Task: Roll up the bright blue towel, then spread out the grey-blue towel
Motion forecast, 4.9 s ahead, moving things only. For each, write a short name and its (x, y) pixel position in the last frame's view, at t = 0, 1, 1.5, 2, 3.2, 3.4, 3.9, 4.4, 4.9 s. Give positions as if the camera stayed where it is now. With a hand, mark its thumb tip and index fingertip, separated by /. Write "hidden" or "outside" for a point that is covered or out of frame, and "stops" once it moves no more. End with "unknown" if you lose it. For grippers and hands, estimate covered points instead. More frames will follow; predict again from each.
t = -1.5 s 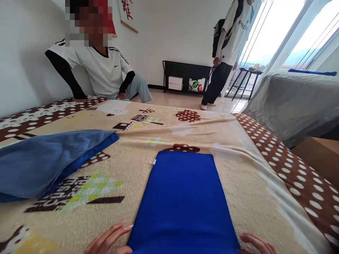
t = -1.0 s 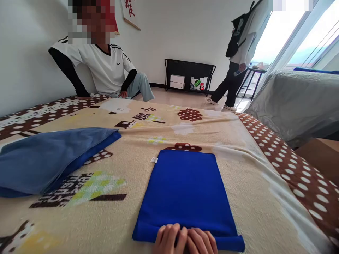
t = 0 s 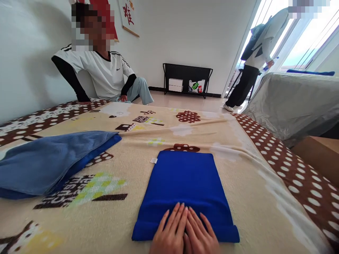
left hand: (179, 230)/(186, 212) (155, 226)/(162, 213) (146, 218)/(152, 204) (134, 233)/(142, 223) (165, 224)/(175, 209) (168, 216)/(170, 199) (176, 212)/(180, 194) (137, 229)/(148, 219) (128, 233)/(138, 219)
right hand: (191, 233)/(186, 217) (216, 228)/(207, 218) (227, 225)/(225, 207) (234, 231)/(227, 220) (203, 227)/(198, 211) (204, 219)/(206, 201) (198, 216)/(199, 197) (234, 232)/(227, 220) (233, 232)/(231, 224)

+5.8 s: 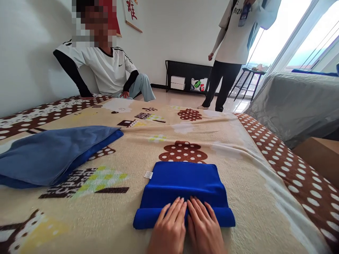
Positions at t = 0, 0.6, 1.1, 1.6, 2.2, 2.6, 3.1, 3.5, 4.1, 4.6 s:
bright blue towel: (185, 195) (185, 194) (185, 195) (186, 209) (185, 203) (185, 203) (185, 202) (186, 203) (184, 203) (185, 198)
left hand: (176, 218)/(183, 201) (179, 206)/(182, 188) (142, 229)/(154, 216) (136, 223)/(150, 217) (160, 221)/(168, 205) (154, 215)/(157, 201) (158, 210)/(160, 199) (156, 207)/(159, 196) (155, 179)/(155, 178) (153, 170)/(154, 170)
right hand: (197, 216)/(193, 201) (195, 205)/(194, 189) (234, 231)/(221, 216) (231, 230)/(223, 222) (206, 222)/(205, 206) (216, 219)/(216, 203) (211, 216)/(210, 202) (220, 210)/(217, 198) (218, 179)/(220, 183) (219, 176)/(220, 179)

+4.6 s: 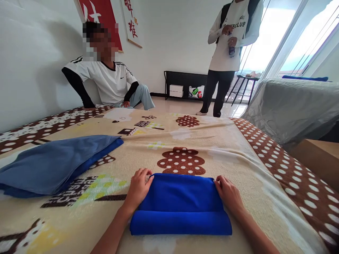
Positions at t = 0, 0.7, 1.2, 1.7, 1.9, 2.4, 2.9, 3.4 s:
bright blue towel: (182, 205) (182, 206) (181, 206) (180, 201) (180, 200) (181, 199) (181, 192) (181, 187)
left hand: (152, 176)/(152, 177) (136, 210)/(145, 195) (144, 226)/(160, 212) (172, 216)/(174, 197) (160, 213)/(164, 195) (156, 199)/(158, 186) (151, 196)/(160, 191) (165, 196)/(166, 178)
right hand: (216, 181)/(217, 184) (229, 212)/(222, 197) (221, 230)/(209, 219) (198, 219)/(192, 200) (207, 216)/(205, 197) (207, 200)/(206, 186) (211, 197)/(204, 193) (203, 196)/(199, 179)

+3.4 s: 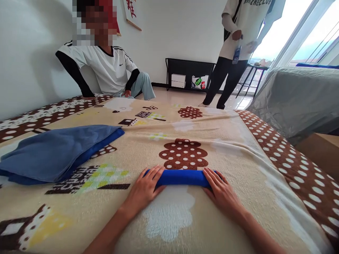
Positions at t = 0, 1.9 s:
bright blue towel: (183, 178) (299, 172)
left hand: (167, 186)/(168, 169) (198, 229)/(201, 203)
right hand: (205, 187)/(202, 171) (326, 119)/(311, 142)

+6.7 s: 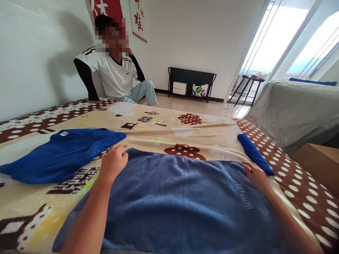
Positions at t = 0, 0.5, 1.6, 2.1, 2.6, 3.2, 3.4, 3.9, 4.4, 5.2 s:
left hand: (128, 154)/(129, 149) (131, 146)/(128, 147) (124, 149)/(123, 144) unknown
right hand: (245, 168)/(242, 165) (237, 162)/(239, 161) (240, 168)/(240, 161) unknown

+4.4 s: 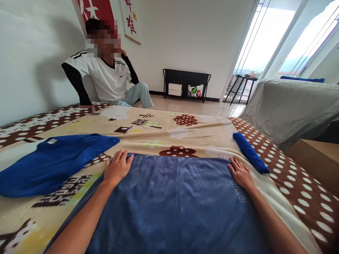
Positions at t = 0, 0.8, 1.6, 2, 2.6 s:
right hand: (226, 165)/(229, 157) (215, 169)/(215, 161) (228, 214)/(228, 194) (243, 213)/(241, 196) (137, 190)/(139, 175)

